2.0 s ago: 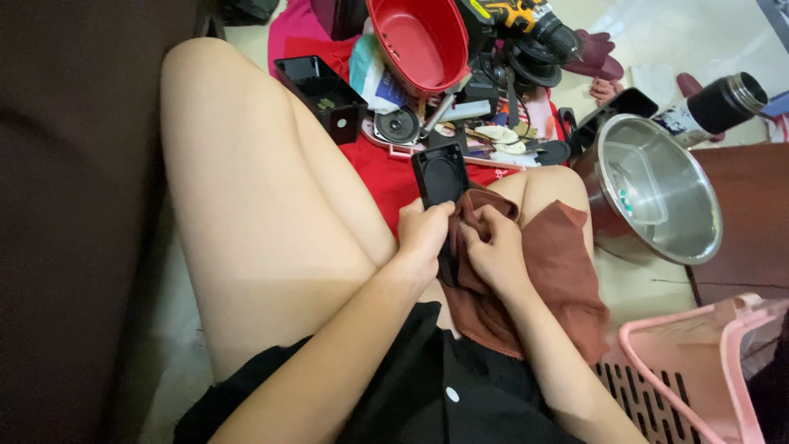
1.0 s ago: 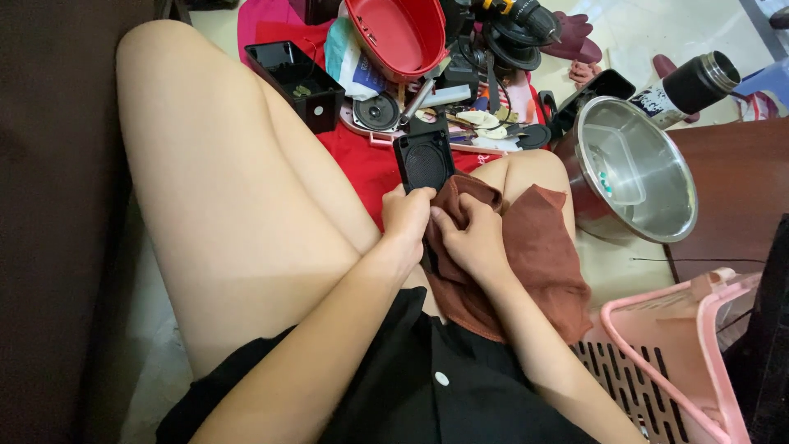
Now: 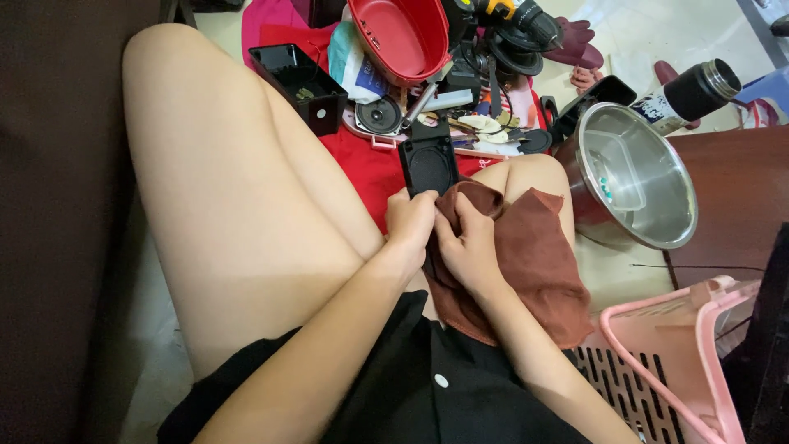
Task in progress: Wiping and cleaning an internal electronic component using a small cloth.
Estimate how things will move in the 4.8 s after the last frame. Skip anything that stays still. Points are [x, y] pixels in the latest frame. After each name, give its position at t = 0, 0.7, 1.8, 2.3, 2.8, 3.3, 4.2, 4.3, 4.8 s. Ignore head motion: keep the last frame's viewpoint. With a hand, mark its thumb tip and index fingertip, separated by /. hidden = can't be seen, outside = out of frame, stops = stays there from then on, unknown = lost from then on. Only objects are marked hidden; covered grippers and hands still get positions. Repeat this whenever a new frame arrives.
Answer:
right hand: [435, 209]/[439, 222] [451, 203]/[462, 219] [425, 220]/[428, 238] [418, 244]/[424, 255] [428, 254]/[433, 256] [429, 250]/[434, 253] [429, 246]/[432, 249] [428, 245]/[432, 248] [424, 235]/[434, 243]

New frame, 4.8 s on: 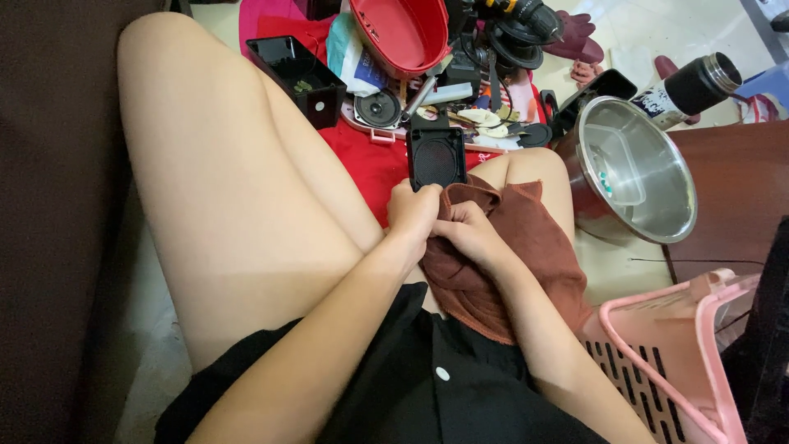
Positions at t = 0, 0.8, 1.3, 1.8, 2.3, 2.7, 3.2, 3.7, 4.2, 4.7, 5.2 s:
black plastic speaker cover: [439, 191] [441, 192] [447, 197] [440, 206] [405, 159] [402, 163] [412, 171] [435, 207] [445, 210] stops
brown cloth: [508, 257] [512, 259] [531, 247] [532, 257] stops
small yellow cleaning pad: hidden hidden hidden hidden hidden hidden [443, 134] [460, 219] [451, 239] [458, 225] [461, 217]
left hand: [444, 185]/[417, 182] [451, 185]/[422, 178] [441, 188]/[442, 188] [433, 192]/[433, 195] [388, 138]/[381, 140] [404, 140]/[384, 140] [413, 146]/[397, 148] [437, 183]/[401, 184] [447, 196]/[415, 192] [437, 230]/[425, 200] [442, 235]/[428, 206]
right hand: [424, 228]/[435, 237] [454, 199]/[452, 212] [596, 180]/[597, 184] [647, 202]/[652, 207] [487, 191]/[489, 183] [434, 150]/[434, 148] [451, 141]/[451, 130] [462, 222]/[462, 209] [447, 244]/[450, 229] [456, 230]/[461, 218] [456, 221]/[461, 211]

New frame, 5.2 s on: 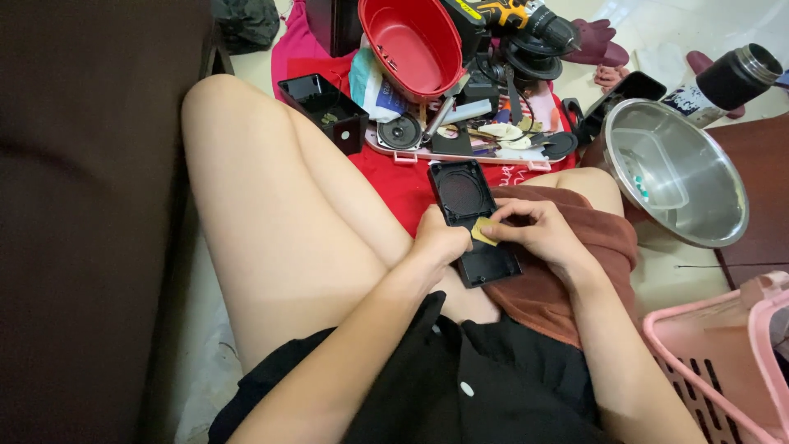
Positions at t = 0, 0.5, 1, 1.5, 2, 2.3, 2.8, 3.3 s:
left hand: [472, 251]/[457, 224] [471, 251]/[450, 219] [472, 251]/[442, 211] [473, 252]/[449, 218] stops
right hand: [481, 236]/[486, 226] [479, 244]/[482, 233] [490, 245]/[491, 235] [489, 235]/[490, 227] [486, 241]/[484, 228] [488, 238]/[485, 228] [477, 252]/[477, 235] [485, 244]/[485, 234]

